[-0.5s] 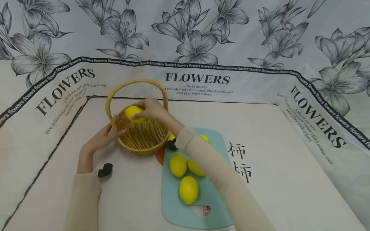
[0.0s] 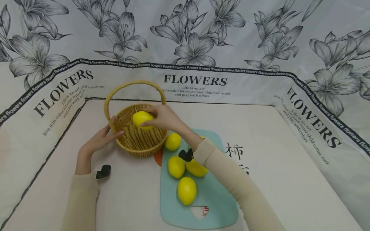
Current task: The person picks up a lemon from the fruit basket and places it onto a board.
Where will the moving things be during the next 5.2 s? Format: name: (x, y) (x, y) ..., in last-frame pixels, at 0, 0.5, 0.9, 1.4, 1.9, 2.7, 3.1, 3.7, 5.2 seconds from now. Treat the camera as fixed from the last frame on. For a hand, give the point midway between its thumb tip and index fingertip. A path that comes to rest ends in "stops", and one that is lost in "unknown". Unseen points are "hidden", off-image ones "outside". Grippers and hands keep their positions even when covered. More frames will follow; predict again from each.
yellow lemon: (143, 120) (155, 122) (161, 124) (170, 131) (181, 140) (197, 157) (206, 168) (213, 181) (214, 183)
right hand: (147, 117) (159, 119) (165, 121) (175, 129) (186, 137) (202, 155) (211, 165) (217, 179) (218, 181)

